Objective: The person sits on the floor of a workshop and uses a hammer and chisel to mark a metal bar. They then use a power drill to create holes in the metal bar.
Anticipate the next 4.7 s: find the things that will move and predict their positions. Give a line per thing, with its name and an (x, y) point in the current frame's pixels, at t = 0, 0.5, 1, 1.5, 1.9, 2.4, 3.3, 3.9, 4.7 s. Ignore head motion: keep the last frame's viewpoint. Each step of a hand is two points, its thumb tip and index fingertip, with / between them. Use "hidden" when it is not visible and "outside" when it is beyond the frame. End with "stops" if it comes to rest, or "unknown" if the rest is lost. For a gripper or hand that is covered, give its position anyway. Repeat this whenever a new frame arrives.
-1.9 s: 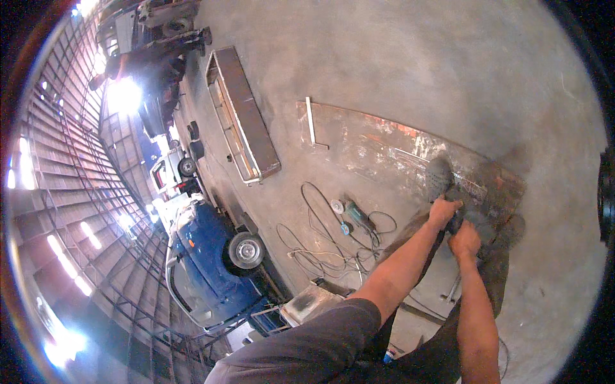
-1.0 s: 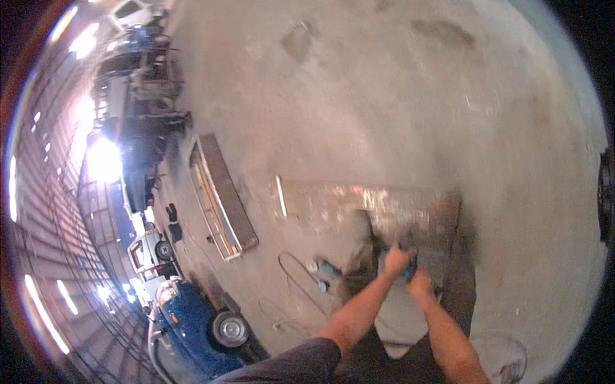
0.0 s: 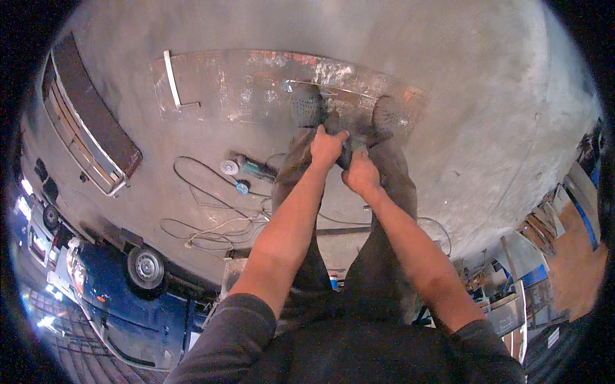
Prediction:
dark power drill: (343, 150) (353, 141) (351, 138) (351, 136) (352, 136) (351, 136) (353, 129) stops
left hand: (348, 134)/(326, 130) (355, 124)/(335, 123) (351, 120)/(333, 119) (351, 119)/(333, 120) (352, 118)/(334, 118) (352, 119)/(333, 119) (349, 112)/(343, 116) stops
right hand: (349, 173)/(356, 158) (359, 159)/(365, 146) (357, 158)/(362, 141) (359, 155)/(363, 142) (359, 155)/(364, 141) (358, 155)/(362, 141) (366, 148)/(369, 133) (363, 146)/(366, 133) (365, 142)/(367, 132)

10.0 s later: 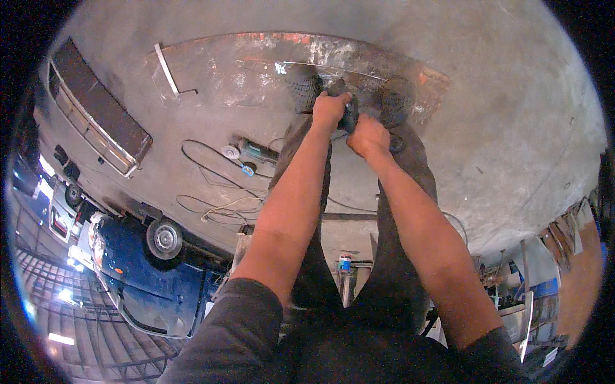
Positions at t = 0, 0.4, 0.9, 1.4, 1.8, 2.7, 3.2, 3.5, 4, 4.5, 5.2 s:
dark power drill: (349, 111) (339, 132) (327, 120) (329, 120) (327, 120) (331, 113) (328, 109) (329, 113) (323, 109) stops
left hand: (348, 97)/(337, 99) (336, 112)/(323, 114) (323, 99)/(311, 100) (325, 99)/(310, 100) (323, 98)/(306, 98) (328, 97)/(314, 103) (322, 93)/(320, 97) (327, 109)/(328, 100) (315, 93)/(313, 96) (317, 92)/(315, 94) (316, 94)/(319, 95)
right hand: (355, 136)/(362, 125) (350, 155)/(355, 139) (337, 142)/(342, 122) (338, 139)/(342, 123) (336, 138)/(339, 124) (334, 136)/(340, 120) (335, 131)/(343, 115) (336, 130)/(342, 117) (336, 127)/(338, 115) stops

